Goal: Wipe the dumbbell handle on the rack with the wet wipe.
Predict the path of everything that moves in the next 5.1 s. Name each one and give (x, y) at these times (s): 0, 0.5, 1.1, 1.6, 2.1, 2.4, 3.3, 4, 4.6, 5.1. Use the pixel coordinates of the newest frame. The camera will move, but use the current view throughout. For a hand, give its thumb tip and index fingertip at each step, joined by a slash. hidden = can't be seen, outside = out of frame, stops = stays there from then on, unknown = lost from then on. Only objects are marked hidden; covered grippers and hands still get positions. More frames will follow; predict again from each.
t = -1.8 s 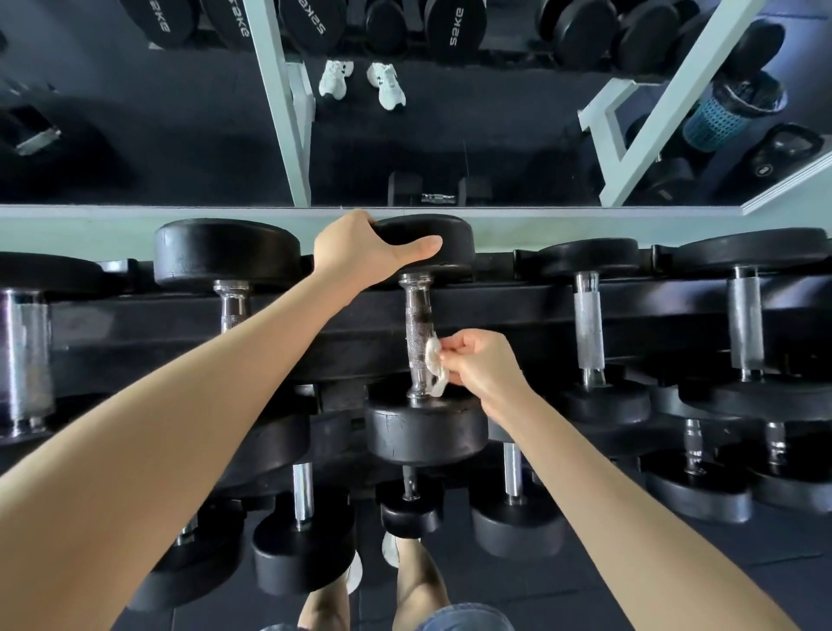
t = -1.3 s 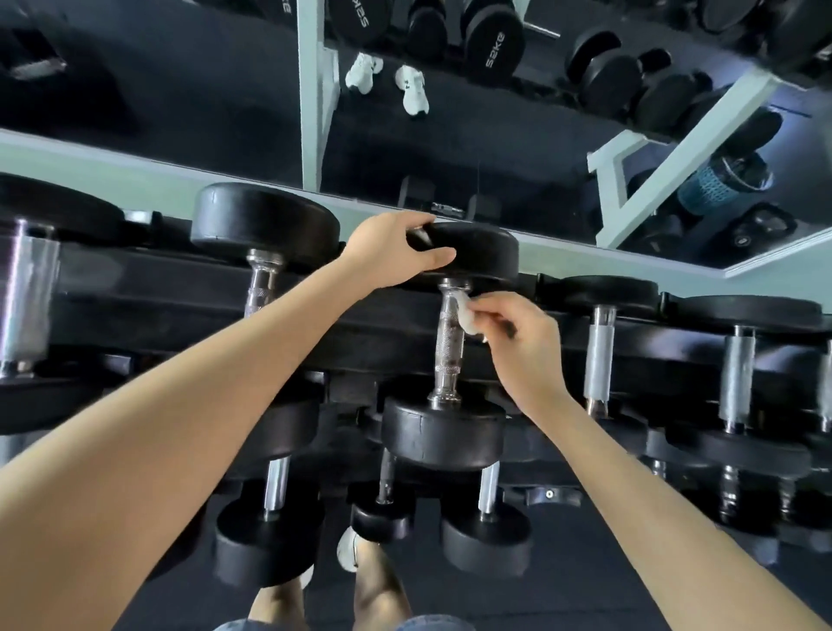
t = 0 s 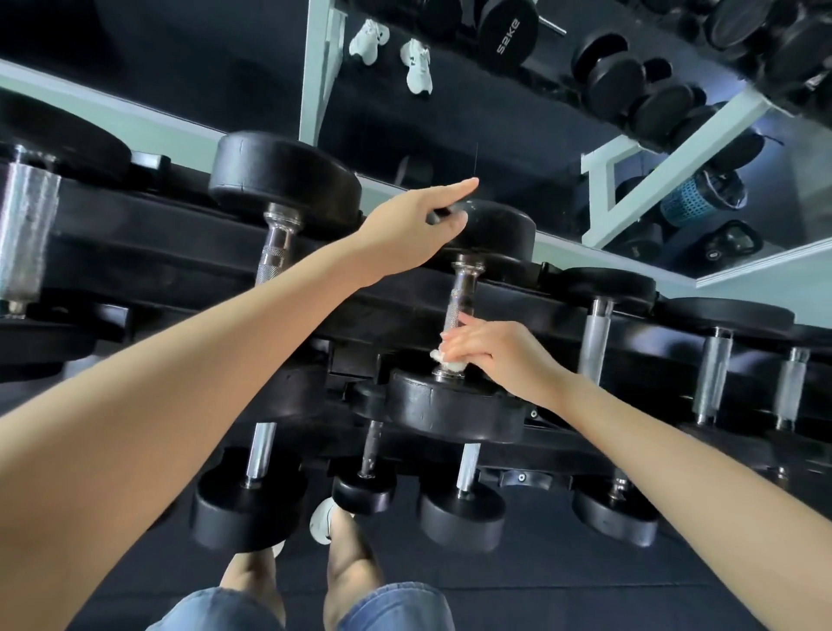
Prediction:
white wet wipe: (447, 359) (465, 321) (460, 305) (472, 318) (474, 314) (469, 349) (287, 310) (275, 281) (289, 238) (287, 242)
left hand: (461, 213)/(475, 175) (474, 219)/(476, 175) (482, 219)/(474, 170) (475, 222)/(471, 181) (487, 209)/(469, 176) (485, 213)/(469, 181) (262, 173)/(278, 120) (283, 171)/(290, 132) stops
right hand: (458, 353)/(440, 356) (464, 315)/(460, 305) (461, 307)/(456, 296) (473, 301)/(470, 315) (471, 313)/(471, 308) (468, 352)/(469, 357) (298, 296)/(316, 287) (286, 275)/(283, 272) (303, 241)/(291, 249) (300, 237)/(290, 246)

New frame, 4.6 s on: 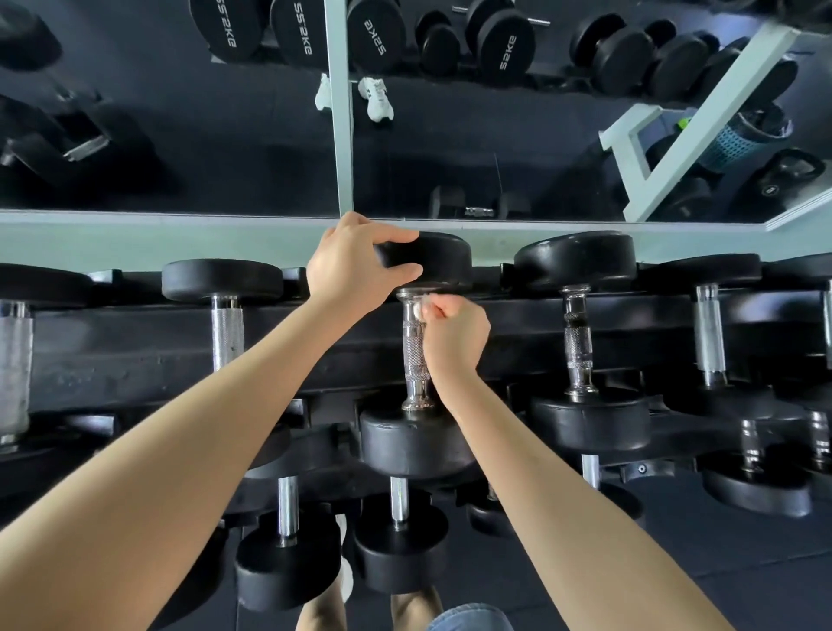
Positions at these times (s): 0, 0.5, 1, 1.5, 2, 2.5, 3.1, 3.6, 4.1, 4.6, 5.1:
white wet wipe: (420, 310) (418, 313) (419, 344) (414, 321) (412, 352) (413, 373) (437, 376) (435, 376) (436, 360) (400, 344) (399, 332)
left hand: (418, 258)/(411, 227) (417, 257)/(412, 225) (419, 259)/(414, 226) (408, 256)/(408, 226) (407, 256)/(409, 224) (406, 255)/(408, 222) (406, 258)/(409, 225) (406, 261)/(409, 228) (406, 262)/(404, 227) (430, 248)/(376, 233) (415, 252)/(376, 239)
right hand: (433, 309)/(423, 318) (428, 306)/(420, 316) (432, 346)/(426, 363) (419, 361)/(406, 362) (429, 375)/(428, 386) (420, 403)/(415, 404) (438, 361)/(435, 370) (435, 364)/(439, 375) (428, 343)/(438, 353) (402, 332)/(399, 328) (398, 334)/(400, 333)

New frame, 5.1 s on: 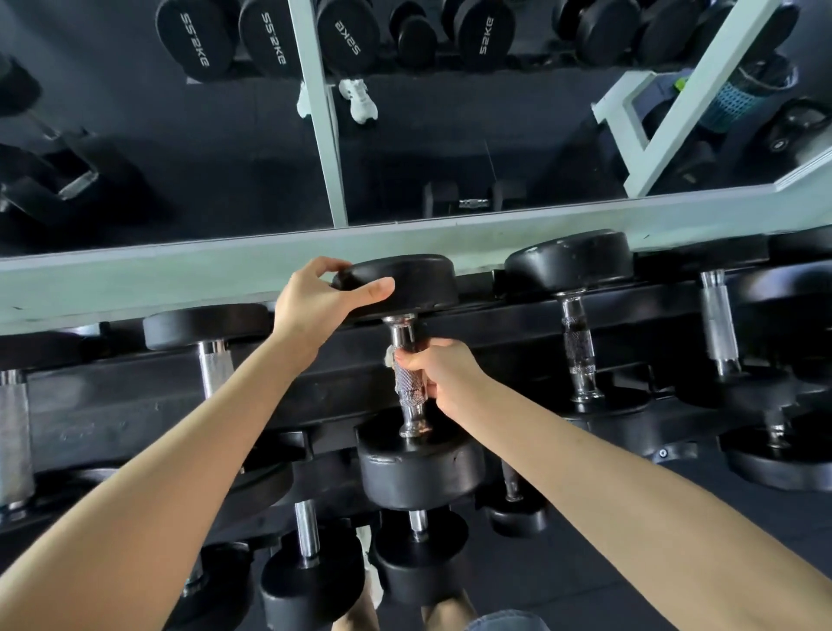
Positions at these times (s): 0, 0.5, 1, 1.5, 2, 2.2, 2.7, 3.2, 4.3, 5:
white wet wipe: (391, 356) (402, 357) (413, 358) (410, 360) (408, 342) (409, 362) (403, 344) (406, 365) (403, 409) (229, 387)
left hand: (395, 279)/(357, 265) (386, 268)/(354, 250) (406, 272)/(349, 277) (403, 274)/(350, 266) (406, 275)/(354, 283) (405, 274)/(352, 280) (407, 274)/(355, 279) (407, 276)/(351, 282) (282, 303)/(278, 279) (138, 339)/(151, 306)
right hand: (390, 359)/(393, 356) (402, 356)/(398, 359) (411, 367)/(389, 362) (406, 370)/(402, 341) (411, 355)/(395, 331) (418, 346)/(407, 341) (390, 335)/(396, 349) (391, 362)/(405, 367) (427, 411)/(402, 432) (228, 384)/(225, 374)

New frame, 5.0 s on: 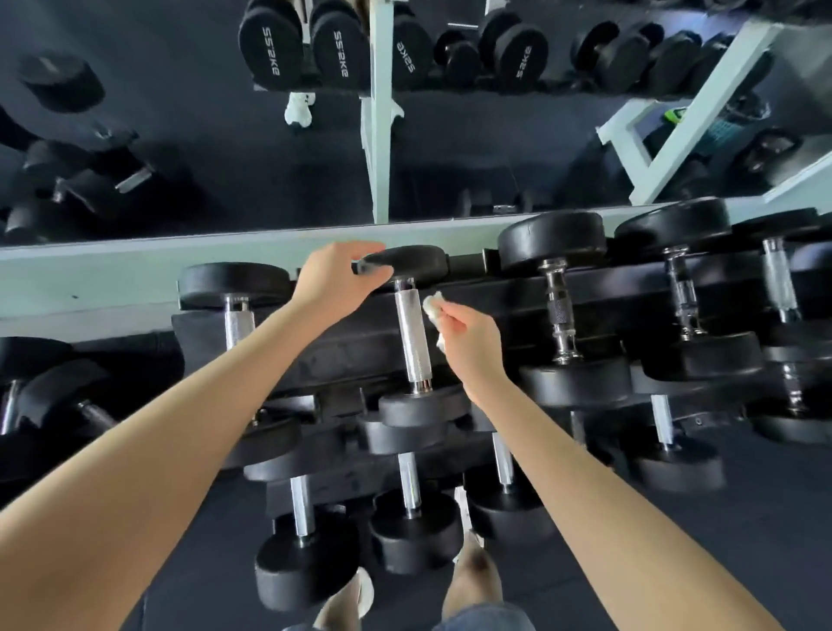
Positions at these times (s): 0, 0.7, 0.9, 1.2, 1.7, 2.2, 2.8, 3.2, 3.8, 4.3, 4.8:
white wet wipe: (434, 314) (425, 336) (415, 292) (428, 338) (415, 330) (411, 322) (409, 325) (410, 332) (423, 363) (405, 345) (390, 360)
left hand: (389, 264)/(383, 243) (394, 254)/(383, 248) (395, 255)/(384, 248) (397, 255)/(386, 247) (397, 256)/(385, 249) (396, 255)/(385, 247) (396, 255)/(385, 248) (395, 255)/(384, 247) (404, 250)/(374, 261) (425, 250)/(370, 267) (378, 255)/(351, 256)
right hand: (438, 309)/(426, 305) (419, 342)/(419, 369) (415, 292)/(415, 325) (441, 341)/(429, 329) (418, 330)/(426, 326) (408, 323)/(412, 314) (409, 323)/(412, 335) (405, 328)/(414, 343) (408, 360)/(424, 366) (404, 342)/(403, 338) (386, 334)/(396, 338)

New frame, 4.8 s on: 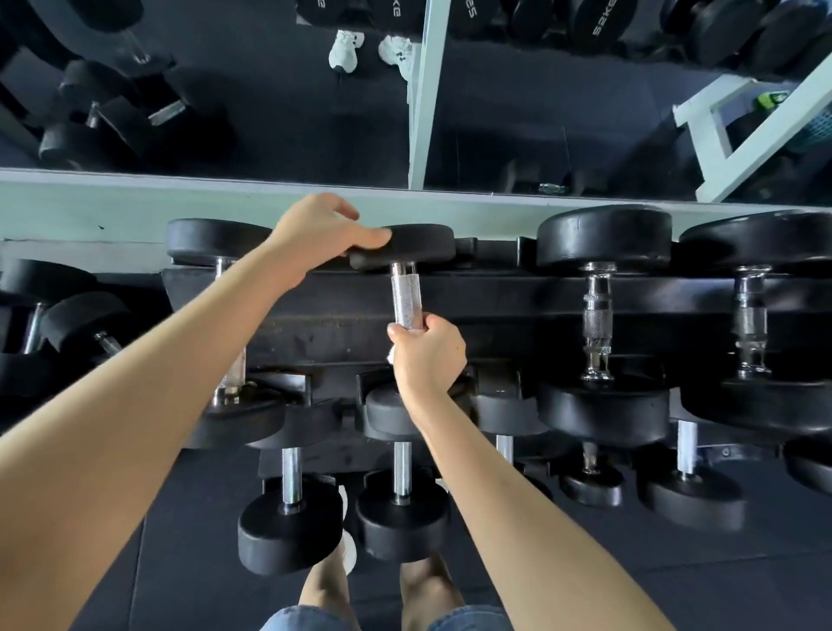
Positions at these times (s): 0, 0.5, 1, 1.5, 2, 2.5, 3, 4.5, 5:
white wet wipe: (394, 351) (420, 360) (429, 341) (416, 336) (414, 332) (419, 384) (408, 334) (422, 365) (412, 286)
small black dumbbell with straight chrome handle: (408, 325) (411, 325) (419, 326) (418, 328) (418, 326) (418, 327) (414, 327) (413, 326) (427, 327)
left hand: (393, 232)/(364, 228) (418, 244)/(376, 245) (439, 238)/(389, 235) (433, 239)/(386, 235) (435, 239)/(388, 236) (433, 240)/(387, 237) (426, 240)/(383, 238) (423, 244)/(380, 243) (398, 228)/(382, 218)
right hand: (393, 322)/(404, 327) (417, 354)/(422, 362) (411, 328)/(423, 311) (426, 322)/(425, 330) (419, 308)/(422, 331) (414, 370)/(437, 388) (425, 324)/(418, 355) (428, 366)/(453, 397) (433, 301)/(416, 294)

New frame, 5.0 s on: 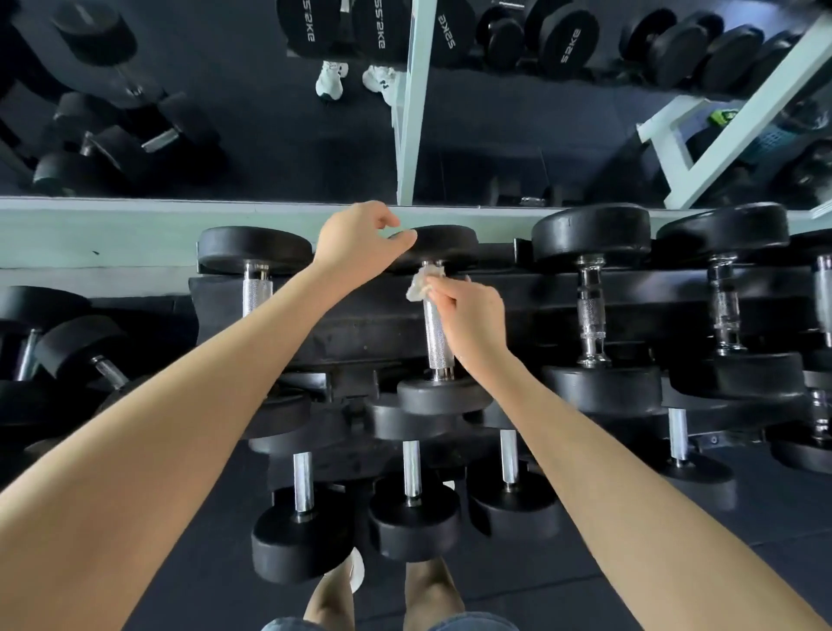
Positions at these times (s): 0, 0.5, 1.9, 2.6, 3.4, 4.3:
white wet wipe: (424, 282) (323, 329) (255, 280) (237, 315) (236, 340) (248, 322)
small black dumbbell with straight chrome handle: (256, 297) (256, 297) (256, 297) (256, 297) (256, 297) (257, 333)
left hand: (413, 228)/(396, 221) (233, 241)/(235, 220) (243, 238)/(232, 226) (247, 237)/(234, 228) (244, 236)/(230, 229) (251, 227)/(229, 234)
right hand: (444, 294)/(428, 290) (336, 317)/(320, 315) (264, 277)/(254, 290) (237, 304)/(245, 319) (236, 333)/(249, 360) (238, 313)/(240, 316)

